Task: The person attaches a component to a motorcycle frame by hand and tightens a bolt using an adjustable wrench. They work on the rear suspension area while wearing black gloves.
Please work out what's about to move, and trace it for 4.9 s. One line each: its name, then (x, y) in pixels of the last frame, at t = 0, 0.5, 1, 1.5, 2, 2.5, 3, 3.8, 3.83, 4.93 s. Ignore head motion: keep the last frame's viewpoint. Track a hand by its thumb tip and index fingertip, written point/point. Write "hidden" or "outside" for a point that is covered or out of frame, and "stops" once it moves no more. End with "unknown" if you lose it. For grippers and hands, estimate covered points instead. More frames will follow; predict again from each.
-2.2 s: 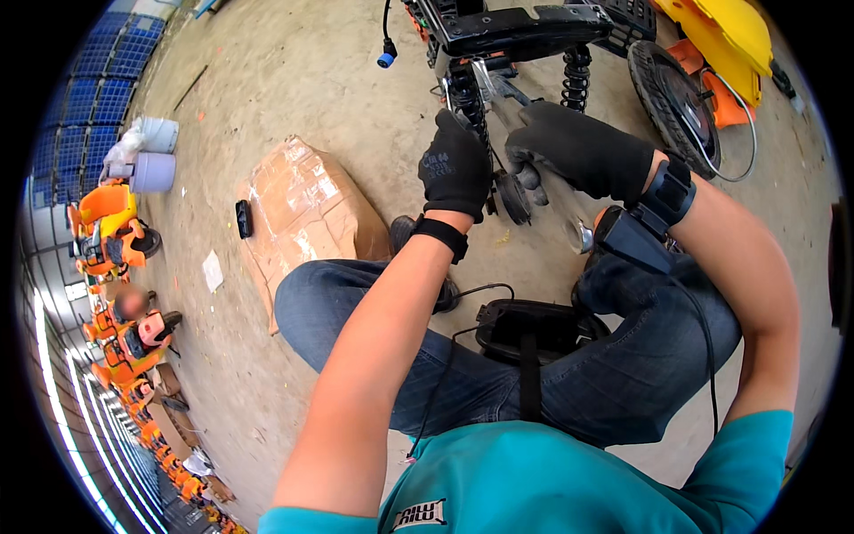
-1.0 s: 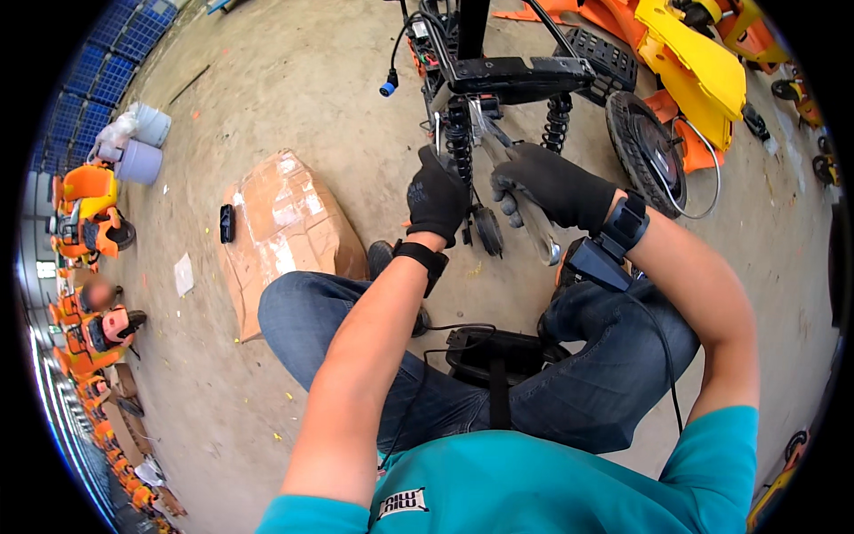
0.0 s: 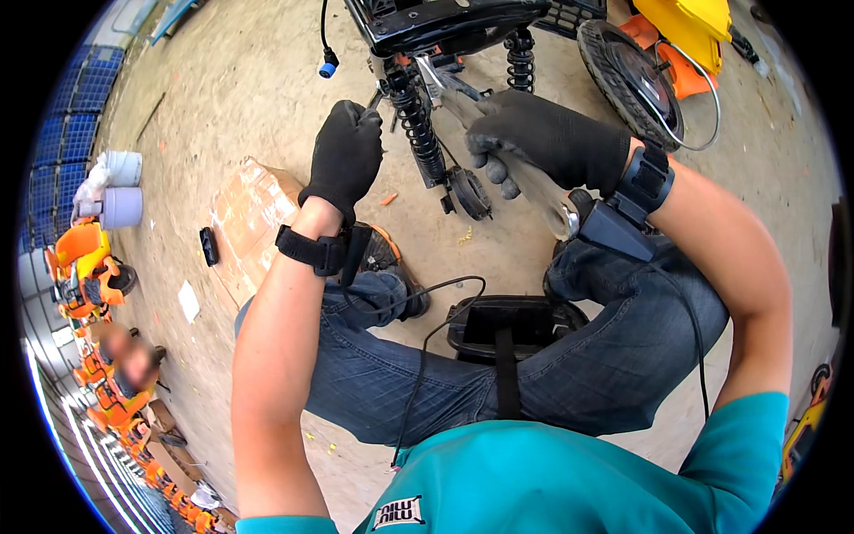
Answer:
large adjustable wrench: (496, 147) (491, 151) (481, 164) (485, 159) (494, 146) (498, 144) (504, 129) (496, 141) (495, 141) (486, 151)
left hand: (374, 116)/(368, 127) (371, 109)/(362, 120) (384, 110)/(369, 120) (380, 106)/(367, 118) (377, 104)/(366, 114) (370, 110)/(367, 115) (373, 106)/(362, 115) (372, 103)/(361, 115) (373, 103)/(362, 115) (384, 93)/(374, 107)
right hand: (478, 154)/(484, 162) (485, 175)/(467, 159) (484, 178)/(467, 165) (494, 169)/(477, 164) (476, 144)/(486, 150) (491, 144)/(487, 147) (497, 142)/(473, 132) (477, 146)/(478, 140) (477, 146)/(478, 139) (489, 152)/(470, 149)

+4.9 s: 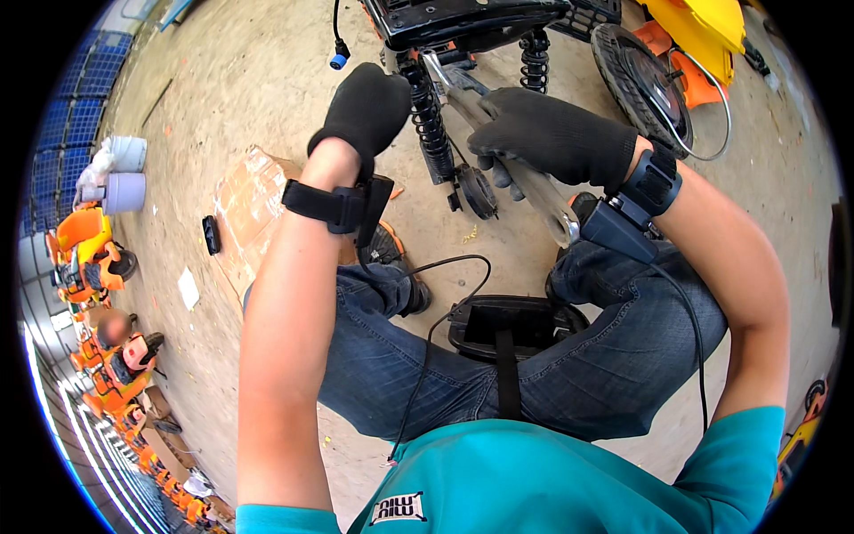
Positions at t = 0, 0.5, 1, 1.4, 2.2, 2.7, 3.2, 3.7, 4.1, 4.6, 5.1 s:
large adjustable wrench: (502, 150) (504, 148) (503, 147) (507, 145) (508, 145) (510, 143) (513, 140) (508, 149) (540, 181) (528, 227) (516, 201)
small silver spanner: hidden hidden hidden hidden hidden hidden hidden hidden (330, 54) (295, 35) (322, 20)
left hand: (400, 86)/(389, 99) (408, 74)/(426, 86) (418, 67)/(428, 74) (418, 70)/(422, 75) (426, 67)/(414, 75) (424, 70)/(407, 83) (424, 73)/(418, 82) (394, 83)/(409, 90) (351, 66)/(370, 70) (312, 37)/(333, 45) (326, 39)/(368, 29)
right hand: (504, 151)/(485, 147) (510, 150)/(485, 144) (512, 153)/(484, 145) (508, 152)/(486, 145) (495, 142)/(496, 143) (493, 141)/(500, 144) (502, 143)/(496, 143) (493, 153)/(500, 145) (532, 188)/(544, 184) (522, 249)/(533, 235) (471, 203)/(486, 184)

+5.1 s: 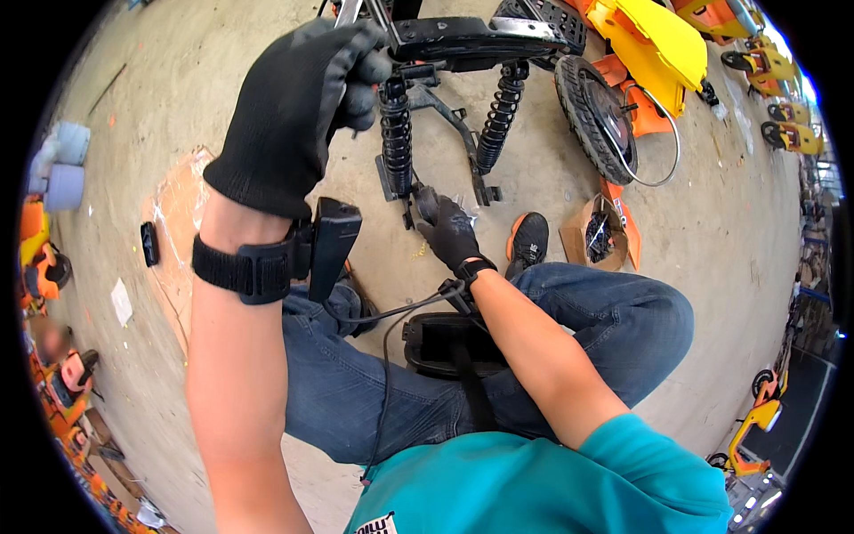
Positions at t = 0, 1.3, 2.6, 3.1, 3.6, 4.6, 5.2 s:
large adjustable wrench: (468, 222) (469, 254) (511, 258) (479, 240) (464, 231) (457, 237) (470, 213)
small silver spanner: (348, 13) (344, 67) (362, 137) (373, 179) (380, 207) stops
round black drum brake plate: (427, 206) (461, 195) stops
left hand: (352, 37)/(390, 35) (338, 90)/(360, 100) (343, 151)/(340, 153) (383, 222)/(378, 223) (378, 222)/(378, 218) stops
right hand: (424, 222)/(439, 204) (466, 274)/(479, 267) (495, 272)/(497, 271) (483, 259)/(483, 263) (471, 250)/(474, 256) (463, 252)/(467, 259) (471, 211)/(473, 227)

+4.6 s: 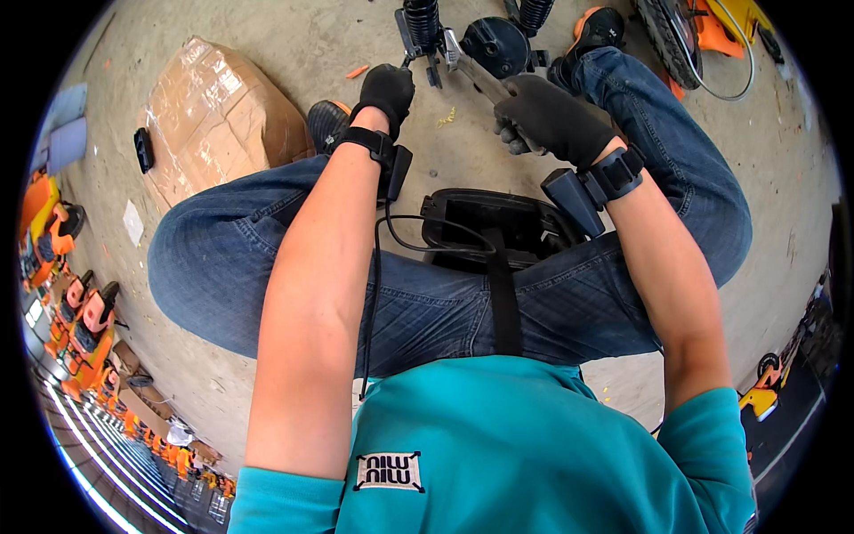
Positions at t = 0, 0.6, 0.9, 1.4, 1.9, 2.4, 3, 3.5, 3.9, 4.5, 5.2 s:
large adjustable wrench: (491, 89) (508, 58) (500, 42) (504, 70) (476, 109) stops
small silver spanner: (403, 67) (405, 67) (396, 70) (405, 66) (407, 63) (408, 64) (401, 60) (408, 67) (414, 72) (422, 80) (416, 90)
left hand: (396, 90)/(399, 85) (396, 92)/(398, 85) (394, 87)/(393, 85) (407, 79)/(401, 82) (408, 88)/(410, 79) (400, 88)/(403, 79) (399, 69)/(394, 72) (416, 62)/(404, 66) (436, 76)/(420, 81) (439, 92)/(446, 100) (424, 106)/(415, 108)
right hand: (498, 107)/(503, 118) (510, 53)/(512, 77) (500, 36)/(500, 40) (518, 91)/(520, 96) (486, 155)/(490, 129) (477, 150)/(485, 139) (475, 149)/(485, 139) (473, 150)/(485, 139) (476, 156)/(487, 144) (484, 152)/(490, 136) (484, 156)/(493, 144)

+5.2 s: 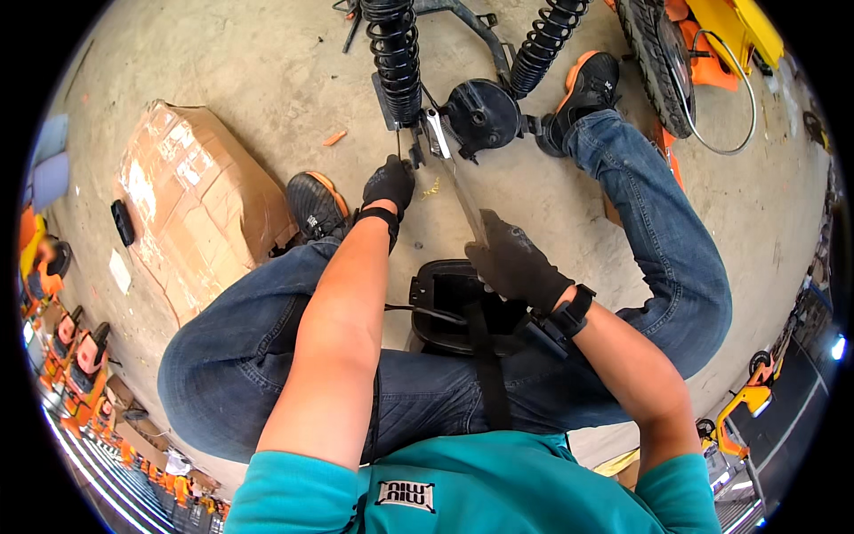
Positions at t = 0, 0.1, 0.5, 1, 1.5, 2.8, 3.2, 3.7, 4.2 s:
small silver spanner: (399, 150) (399, 149) (390, 153) (392, 184) (369, 133) (393, 139) (394, 152) (401, 154) (393, 176)
left hand: (408, 168)/(399, 168) (408, 166)/(399, 167) (400, 163)/(395, 170) (399, 208)/(393, 210) (364, 146)/(358, 157) (406, 168)/(397, 169) (405, 213)/(396, 204) (413, 182)/(404, 181) (400, 193)/(395, 197)
right hand: (474, 249)/(483, 228) (475, 249)/(483, 228) (471, 239)/(478, 212) (464, 232)/(475, 217) stops

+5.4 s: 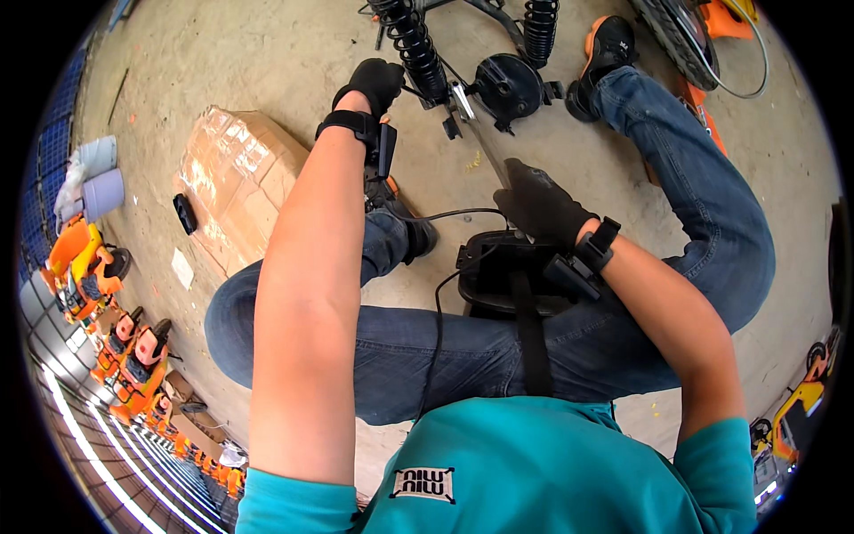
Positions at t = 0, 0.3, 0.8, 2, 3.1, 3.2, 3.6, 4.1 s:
large adjustable wrench: (488, 154) (488, 152) (485, 153) (487, 152) (491, 152) (497, 153) (507, 163) (523, 142)
small silver spanner: (406, 88) (405, 87) (411, 94) hidden hidden (405, 89) (433, 89) (512, 98)
left hand: (396, 84)/(392, 84) (392, 82)/(392, 81) (399, 71)/(391, 82) (409, 76)/(401, 87) (403, 75)/(395, 85) (392, 70)/(384, 82) (405, 118)/(407, 113) (530, 119)/(530, 143)
right hand: (505, 195)/(514, 183) (502, 198)/(510, 184) (503, 197)/(510, 186) (510, 203)/(518, 203) (506, 200)/(512, 201) (508, 197)/(516, 191) (506, 204)/(512, 204) (505, 241)/(518, 219)

